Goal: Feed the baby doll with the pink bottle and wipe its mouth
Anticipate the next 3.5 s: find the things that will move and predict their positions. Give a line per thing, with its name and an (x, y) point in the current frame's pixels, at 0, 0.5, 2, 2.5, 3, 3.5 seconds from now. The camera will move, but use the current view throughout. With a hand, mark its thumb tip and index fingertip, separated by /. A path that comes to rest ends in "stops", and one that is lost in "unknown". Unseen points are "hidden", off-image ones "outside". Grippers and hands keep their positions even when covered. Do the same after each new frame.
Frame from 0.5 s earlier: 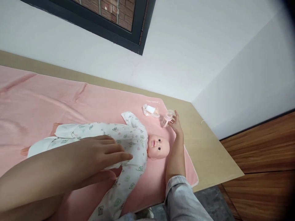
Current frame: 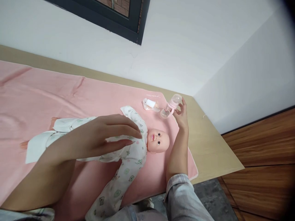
pink baby bottle: (169, 109) (141, 116) (96, 97) (89, 102) (90, 103) (92, 105)
clear bottle cap: (177, 100) (150, 99) (167, 113) (164, 117) stops
left hand: (128, 139)/(141, 138) (139, 125)/(138, 97) (106, 101)/(97, 86) (99, 101)/(86, 92) (100, 106)/(85, 95) (91, 97)/(72, 71)
right hand: (170, 110)/(182, 97) (140, 125)/(159, 91) (163, 114)/(167, 108) (164, 115)/(169, 112) (166, 114)/(169, 112) (167, 113)/(169, 112)

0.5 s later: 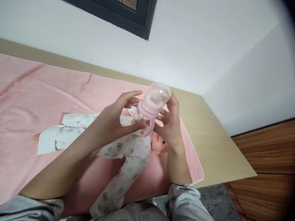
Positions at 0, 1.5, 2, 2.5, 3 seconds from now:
pink baby bottle: (147, 114) (102, 93) (96, 98) (96, 99) (98, 101)
clear bottle cap: (158, 95) (173, 111) (170, 116) stops
left hand: (144, 124)/(144, 94) (111, 97)/(103, 82) (105, 97)/(93, 88) (106, 102)/(92, 91) (96, 93)/(78, 67)
right hand: (145, 123)/(167, 87) (169, 112)/(173, 106) (169, 114)/(175, 110) (171, 113)/(175, 111) (172, 112)/(175, 111)

